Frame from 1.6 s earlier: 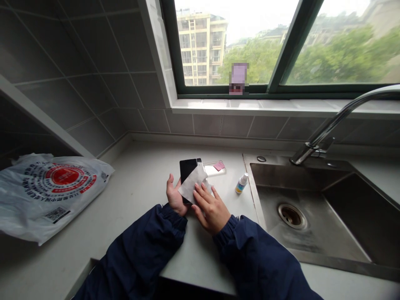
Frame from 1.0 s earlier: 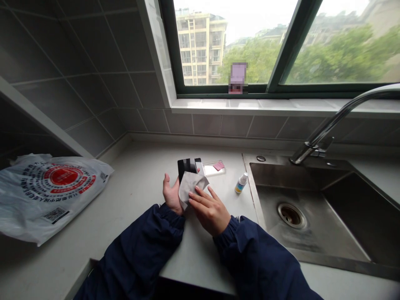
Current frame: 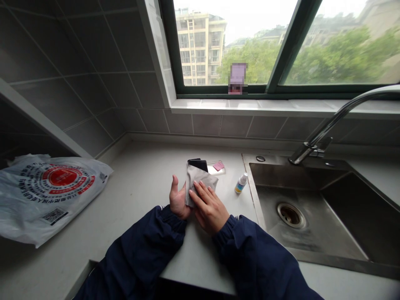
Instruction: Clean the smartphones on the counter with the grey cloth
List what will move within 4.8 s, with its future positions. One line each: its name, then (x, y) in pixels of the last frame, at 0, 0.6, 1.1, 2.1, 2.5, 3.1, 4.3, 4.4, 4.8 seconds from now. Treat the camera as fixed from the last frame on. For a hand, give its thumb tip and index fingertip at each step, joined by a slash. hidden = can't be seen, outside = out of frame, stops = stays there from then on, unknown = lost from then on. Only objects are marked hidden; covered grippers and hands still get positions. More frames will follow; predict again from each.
white smartphone: (197, 182) (196, 182) (195, 177) (189, 179) (190, 180) (183, 180) (189, 183) (191, 183) (198, 189)
grey cloth: (199, 182) (198, 185) (201, 187) (208, 193) (209, 194) (211, 194) (193, 188) (194, 188) (202, 181)
left hand: (176, 176)/(199, 172) (174, 175)/(200, 173) (184, 177)/(190, 166) (176, 176)/(195, 169) (176, 177)/(198, 170) (166, 172)/(191, 170) (177, 174)/(201, 176) (178, 174)/(202, 178) (191, 183)/(199, 176)
right hand: (200, 208)/(190, 191) (201, 203)/(190, 198) (208, 198)/(202, 187) (207, 190)/(205, 180) (207, 190)/(203, 184) (215, 182)/(212, 185) (183, 224)/(184, 196) (182, 225)/(185, 196) (185, 217)/(191, 188)

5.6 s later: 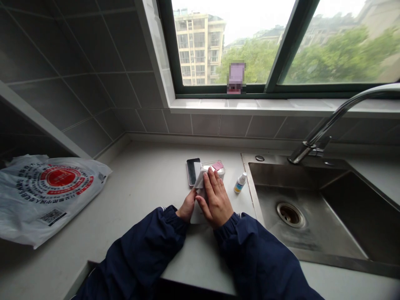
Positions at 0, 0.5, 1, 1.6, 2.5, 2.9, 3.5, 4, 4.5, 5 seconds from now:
white smartphone: (202, 196) (202, 197) (202, 198) (202, 198) (201, 198) (195, 189) (181, 182) (183, 181) (193, 187) (189, 185)
grey cloth: (205, 178) (204, 177) (203, 178) (201, 178) (203, 178) (197, 179) (188, 190) (187, 190) (194, 186) (191, 186)
left hand: (199, 183)/(207, 177) (198, 181)/(211, 177) (198, 182)/(206, 174) (197, 182)/(209, 176) (195, 179)/(213, 177) (184, 177)/(202, 173) (167, 177)/(190, 172) (169, 175)/(192, 174) (183, 182)/(192, 176) (179, 178)/(199, 178)
right hand: (198, 196)/(207, 173) (200, 195)/(208, 173) (202, 196)/(203, 175) (203, 195)/(201, 177) (207, 194)/(205, 175) (196, 201)/(194, 182) (190, 212)/(183, 197) (185, 221)/(179, 201) (187, 216)/(184, 192) (186, 217)/(182, 195)

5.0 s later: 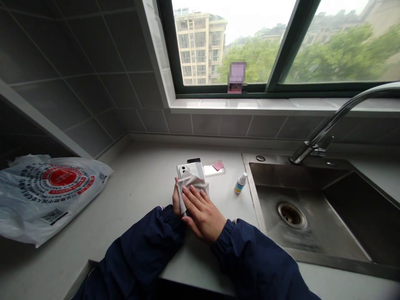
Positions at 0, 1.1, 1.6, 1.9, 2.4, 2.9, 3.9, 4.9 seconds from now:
white smartphone: (189, 185) (182, 183) (185, 184) (187, 185) (198, 191) (201, 201) (188, 185) (192, 187)
grey cloth: (191, 186) (185, 193) (187, 191) (189, 188) (197, 182) (204, 176) (193, 183) (196, 182)
left hand: (179, 178)/(199, 178) (167, 177)/(189, 176) (172, 176)/(194, 178) (176, 176)/(198, 180) (186, 185)/(190, 177) (194, 181)/(207, 174) (178, 176)/(196, 174) (183, 178)/(200, 175)
right hand: (186, 217)/(181, 195) (189, 221)/(177, 205) (193, 223)/(179, 200) (191, 219)/(181, 197) (185, 214)/(191, 186) (197, 199)/(205, 175) (187, 214)/(186, 192) (189, 209)/(191, 188)

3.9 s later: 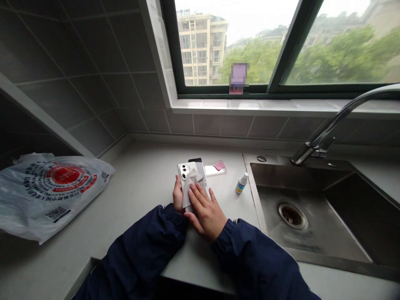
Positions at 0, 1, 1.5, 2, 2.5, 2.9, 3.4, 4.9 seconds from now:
white smartphone: (190, 184) (194, 186) (201, 199) (190, 186) (194, 187) (193, 189) (195, 192) (189, 184)
grey cloth: (194, 182) (197, 182) (204, 178) (198, 182) (207, 185) (198, 183) (199, 183) (206, 190)
left hand: (180, 176)/(197, 173) (184, 177)/(201, 174) (196, 180)/(213, 173) (181, 176)/(199, 172) (182, 176)/(203, 175) (181, 177)/(199, 171) (185, 178)/(203, 174) (175, 173)/(194, 168)
right hand: (188, 212)/(187, 191) (191, 208)/(193, 187) (201, 195)/(208, 173) (202, 200)/(194, 186) (213, 185)/(206, 182) (200, 202)/(193, 190) (199, 202)/(193, 187) (221, 182)/(217, 183)

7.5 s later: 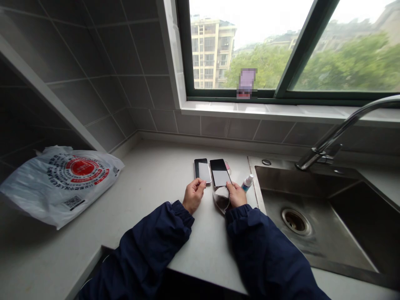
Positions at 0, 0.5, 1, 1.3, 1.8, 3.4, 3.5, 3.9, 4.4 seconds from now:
white smartphone: (220, 175) (220, 173) (219, 172) (220, 172) (222, 167) stops
grey cloth: (221, 200) (219, 202) (219, 203) (216, 205) (215, 209) hidden (207, 209) (212, 216) (220, 217)
pink-edged smartphone with black screen: (202, 171) (202, 171) (202, 171) (202, 171) (202, 171) hidden (203, 172) (210, 176) (214, 166)
left hand: (207, 181)/(203, 189) (211, 187)/(198, 194) (208, 183)/(198, 191) (211, 187)/(202, 189) (200, 188)/(198, 180) (189, 176)/(187, 172) (189, 175)/(191, 171) (197, 173)/(216, 176) (196, 169)/(219, 178)
right hand: (226, 181)/(227, 183) (222, 184)/(229, 179) (222, 185)/(227, 179) (219, 184)/(218, 186) (214, 188)/(212, 189) unknown

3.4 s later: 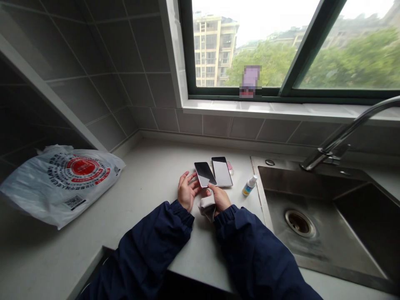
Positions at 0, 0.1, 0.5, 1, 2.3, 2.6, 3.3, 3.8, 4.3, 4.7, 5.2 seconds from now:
grey cloth: hidden (209, 209) (215, 217) (222, 219) stops
pink-edged smartphone with black screen: hidden (206, 174) (209, 179) (211, 176) (215, 178) (217, 178) (221, 182) stops
small spray bottle: (249, 187) (249, 187) (249, 187) (249, 187) (248, 181) (253, 188) (250, 191) (238, 183) (244, 187) (243, 187) (247, 194)
left hand: (191, 176)/(189, 172) (191, 175)/(193, 171) (199, 174)/(219, 176) (198, 169)/(222, 178) (202, 171)/(224, 178) (204, 171)/(225, 179) (210, 175)/(231, 186) (210, 177)/(230, 188) (210, 177)/(230, 189) (210, 176)/(230, 189) (213, 179)/(231, 189)

